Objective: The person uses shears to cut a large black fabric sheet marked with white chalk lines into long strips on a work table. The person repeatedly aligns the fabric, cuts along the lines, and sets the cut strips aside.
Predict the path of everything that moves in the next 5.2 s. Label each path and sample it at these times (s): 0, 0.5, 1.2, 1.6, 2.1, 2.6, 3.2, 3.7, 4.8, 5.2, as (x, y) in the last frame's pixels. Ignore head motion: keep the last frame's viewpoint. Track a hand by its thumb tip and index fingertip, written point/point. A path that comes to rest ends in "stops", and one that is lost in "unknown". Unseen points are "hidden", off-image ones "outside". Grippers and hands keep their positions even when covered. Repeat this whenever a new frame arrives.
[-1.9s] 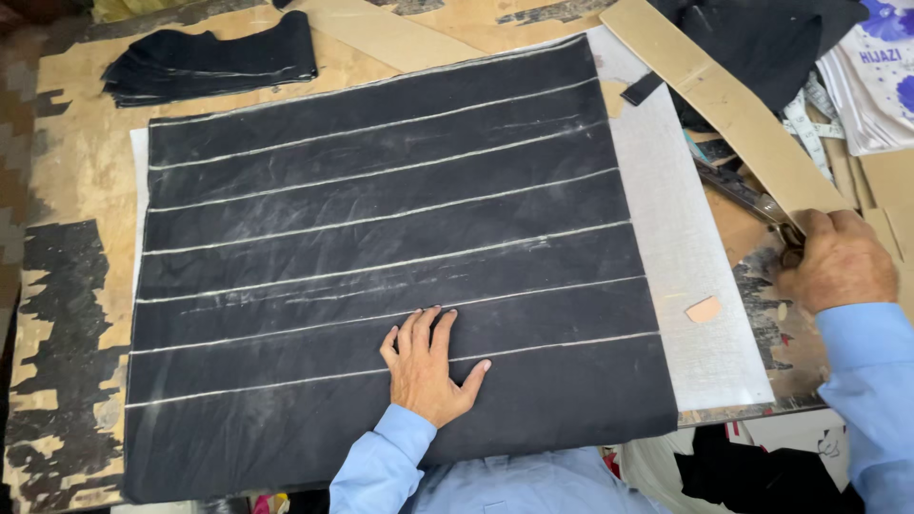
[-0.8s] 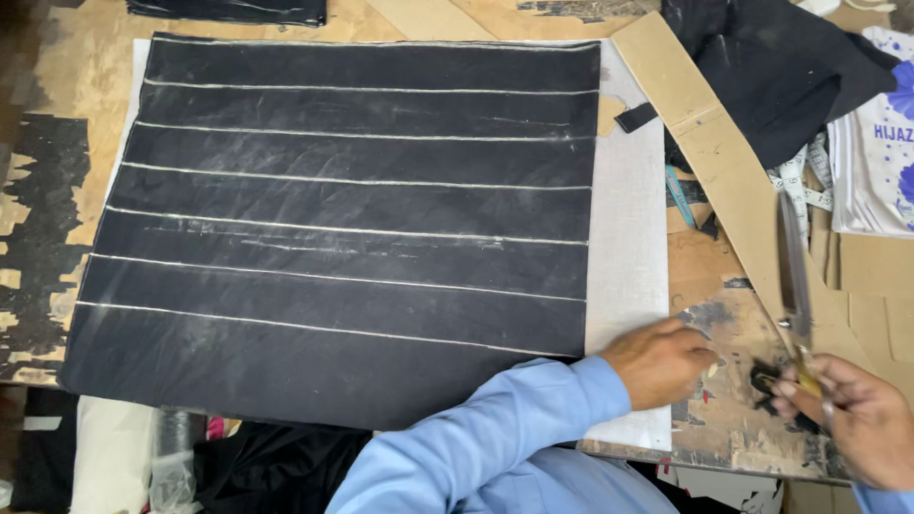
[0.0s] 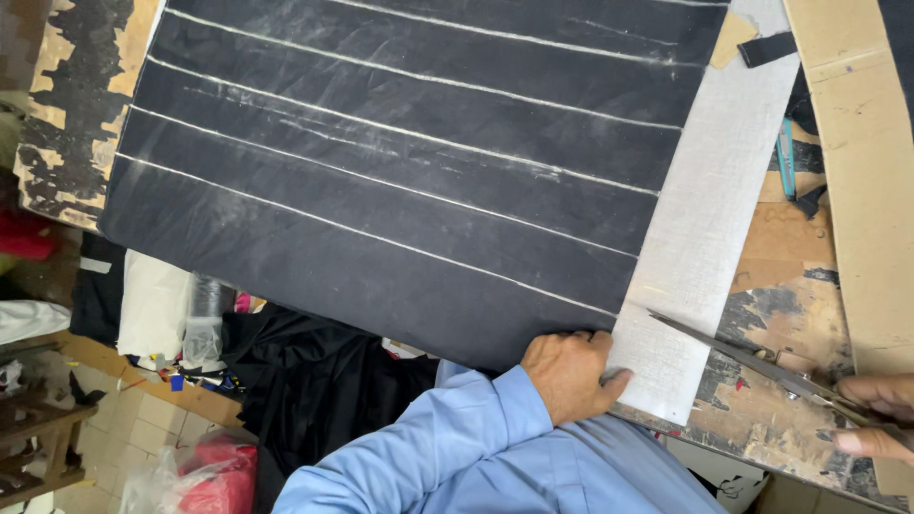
large metal tailor's shears: (800, 383) (724, 357) (698, 340) (649, 321) (639, 313) (591, 284) (563, 275) (526, 270) (456, 246) (420, 235)
wide black fabric strip: hidden hidden hidden (351, 285) (357, 281) (361, 287) (413, 281) stops
left hand: (626, 377)/(594, 359) (598, 362)/(588, 365) (580, 353)/(569, 360) (565, 354)/(553, 354) (556, 359)/(544, 358) (514, 348)/(505, 338) (385, 291)/(296, 250) (383, 294)/(301, 254) (293, 251)/(208, 222) (291, 252)/(209, 223)
right hand: (838, 445)/(834, 423) (741, 405)/(768, 389) (726, 385)/(763, 381) (665, 371)/(704, 366) (653, 359)/(690, 350) (603, 331)/(639, 317) (574, 319)/(615, 308) (539, 313)/(570, 298) (467, 285)/(495, 265) (428, 275)/(458, 260)

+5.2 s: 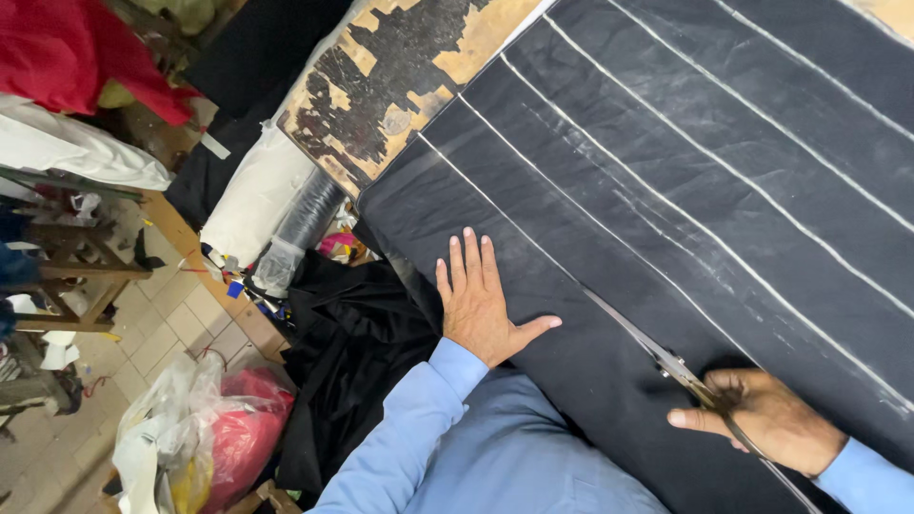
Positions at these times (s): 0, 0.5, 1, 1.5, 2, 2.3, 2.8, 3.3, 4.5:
large metal tailor's shears: (677, 370) (649, 348) (619, 323) (602, 306) (589, 286) (560, 265) (530, 234) (498, 206) outside
wide black fabric strip: (586, 378) (586, 378) (586, 378) (586, 378) (586, 378) (586, 378) (586, 378) (586, 378) (535, 374)
left hand: (557, 325)/(479, 242) (483, 259)/(429, 181) (480, 261)/(422, 183) (480, 263)/(419, 184) (481, 264)/(419, 185) (481, 263)/(417, 185) (483, 263)/(417, 184) (484, 262)/(421, 184) (585, 356)/(591, 281)
right hand: (671, 418)/(721, 429) (654, 395)/(692, 399) (617, 368)/(661, 374) (604, 345)/(636, 348) (582, 321)/(615, 324) (552, 299)/(584, 307) (522, 266)/(548, 275) (490, 236)/(517, 247) outside

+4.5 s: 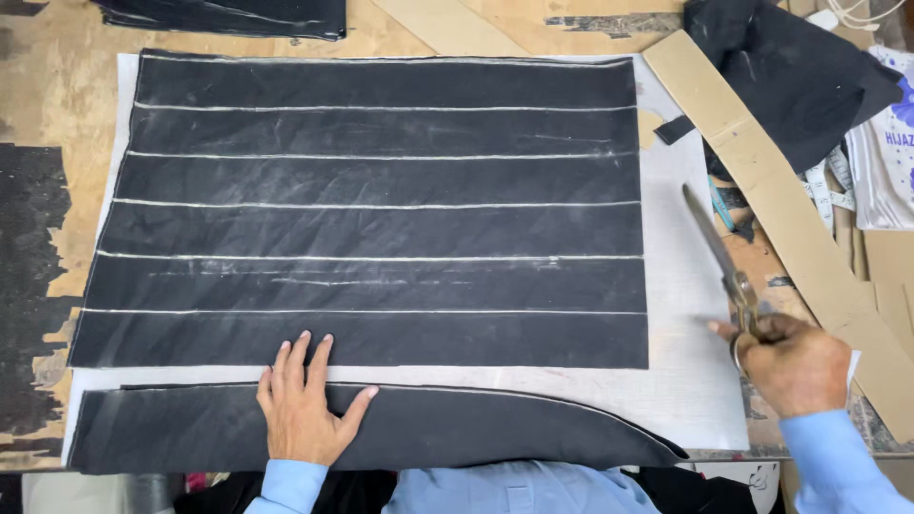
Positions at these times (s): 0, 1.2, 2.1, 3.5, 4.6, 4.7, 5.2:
large metal tailor's shears: (737, 286) (738, 237) (764, 261) (710, 310) (685, 298) (675, 295) (667, 293)
black fabric sheet with chalk lines: (374, 207) (406, 215) (408, 200) stops
left hand: (372, 387)/(324, 336) (227, 297)/(167, 271) (679, 397)/(664, 347) (665, 338)/(666, 326) stops
right hand: (721, 333)/(753, 344) (636, 330)/(654, 333) (757, 307)/(777, 315) (760, 336)/(773, 329) (720, 332)/(726, 318) (709, 330)/(727, 315) (699, 324)/(717, 309)

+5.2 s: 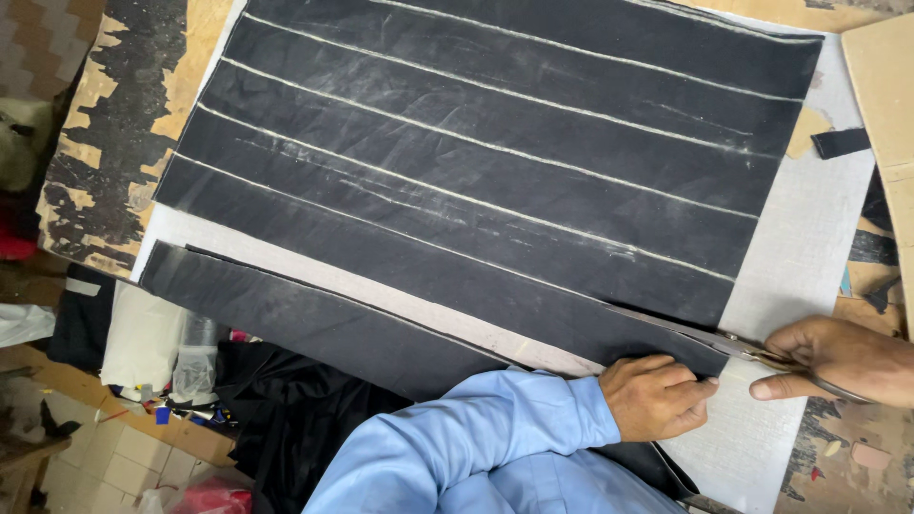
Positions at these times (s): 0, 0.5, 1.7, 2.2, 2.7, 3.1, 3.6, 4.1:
large metal tailor's shears: (735, 346) (706, 335) (620, 305) (588, 297) (573, 293) (545, 283) (521, 270) (495, 261)
left hand: (701, 400)/(711, 384) (707, 401)/(717, 384) (480, 333)/(475, 304) (481, 332)/(477, 308) (475, 332)/(469, 305) (478, 331)/(473, 304) (393, 336)/(380, 286) (398, 336)/(388, 286)
right hand: (757, 395)/(790, 387) (716, 378)/(764, 379) (632, 351)/(671, 342) (595, 338)/(626, 333) (582, 333)/(619, 330) (556, 322)/(590, 315) (525, 307)/(559, 300) (500, 299)/(535, 286)

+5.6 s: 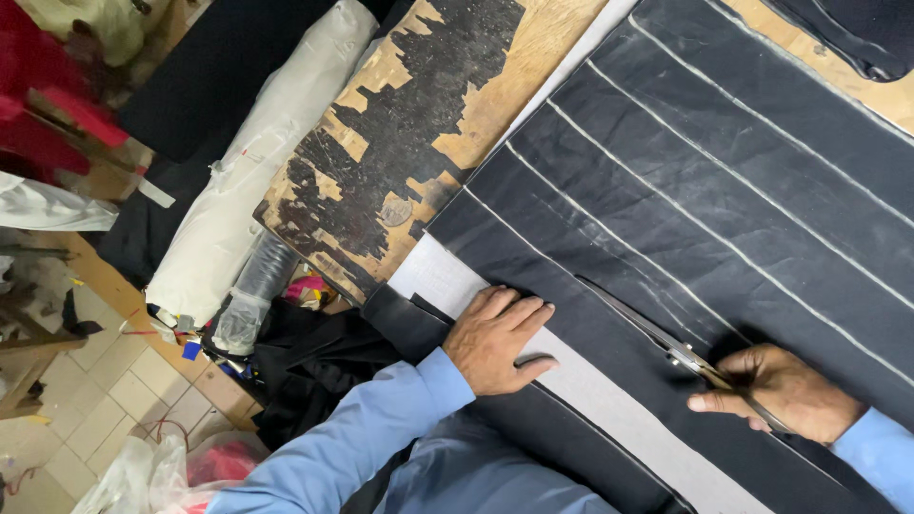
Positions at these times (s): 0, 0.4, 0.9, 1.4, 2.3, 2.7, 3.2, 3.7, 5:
large metal tailor's shears: (687, 357) (655, 339) (630, 314) (607, 293) (545, 241) (547, 239) outside outside outside
black fabric sheet with chalk lines: (721, 236) (721, 236) (721, 236) (721, 236) (721, 236) (721, 236) (721, 236) (721, 236) (748, 232)
narrow black fabric strip: (650, 378) (650, 378) (650, 378) (650, 378) (650, 378) (650, 378) (630, 375) (729, 446) outside
left hand: (556, 363)/(550, 304) (555, 363)/(550, 310) (553, 362)/(547, 310) (550, 363)/(547, 311) (556, 364)/(551, 313) (511, 270)/(474, 225) (445, 215)/(436, 203) (698, 394)/(687, 319) (451, 136)/(423, 148)
right hand: (686, 405)/(720, 408) (654, 385)/(685, 393) (633, 358)/(668, 363) (607, 337)/(647, 347) (554, 276)/(588, 293) (544, 279)/(579, 288) outside outside outside

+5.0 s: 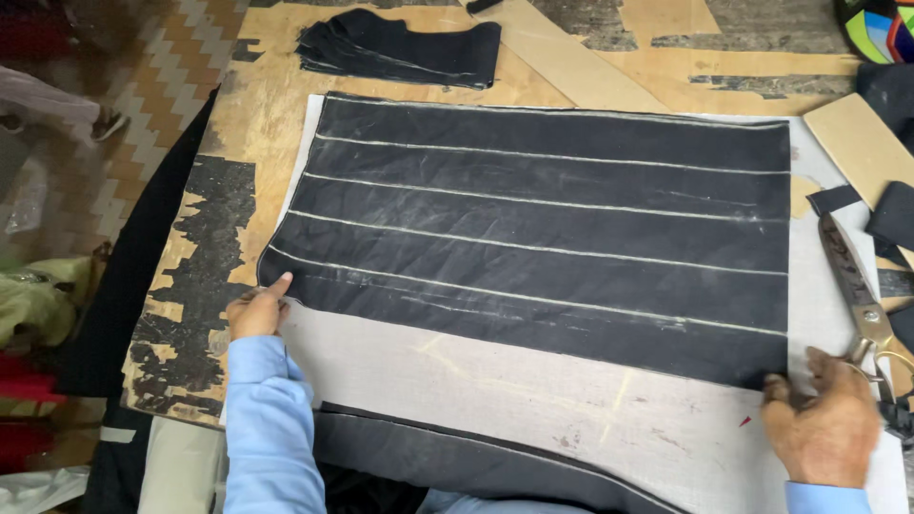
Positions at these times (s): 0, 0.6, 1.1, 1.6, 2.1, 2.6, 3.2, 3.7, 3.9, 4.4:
large metal tailor's shears: (868, 317) (868, 317) (891, 328) (902, 370) outside (912, 376) outside outside outside outside
black fabric sheet with chalk lines: (536, 228) (518, 257) (548, 276) (548, 276) (561, 294) (551, 296) (542, 266) stops
left hand: (285, 276)/(274, 293) (262, 311)/(246, 304) (610, 410)/(579, 339) (555, 312)/(530, 245) (544, 176)/(540, 161) (531, 167)/(529, 163) (785, 412)/(764, 372) (824, 451)/(805, 445) (839, 444)/(832, 434) (843, 444)/(834, 443)
right hand: (791, 386)/(834, 377) (788, 388)/(793, 404) (882, 392)/(912, 375) (836, 360)/(849, 358) (827, 365)/(830, 359) (852, 387)/(852, 378) outside outside outside outside

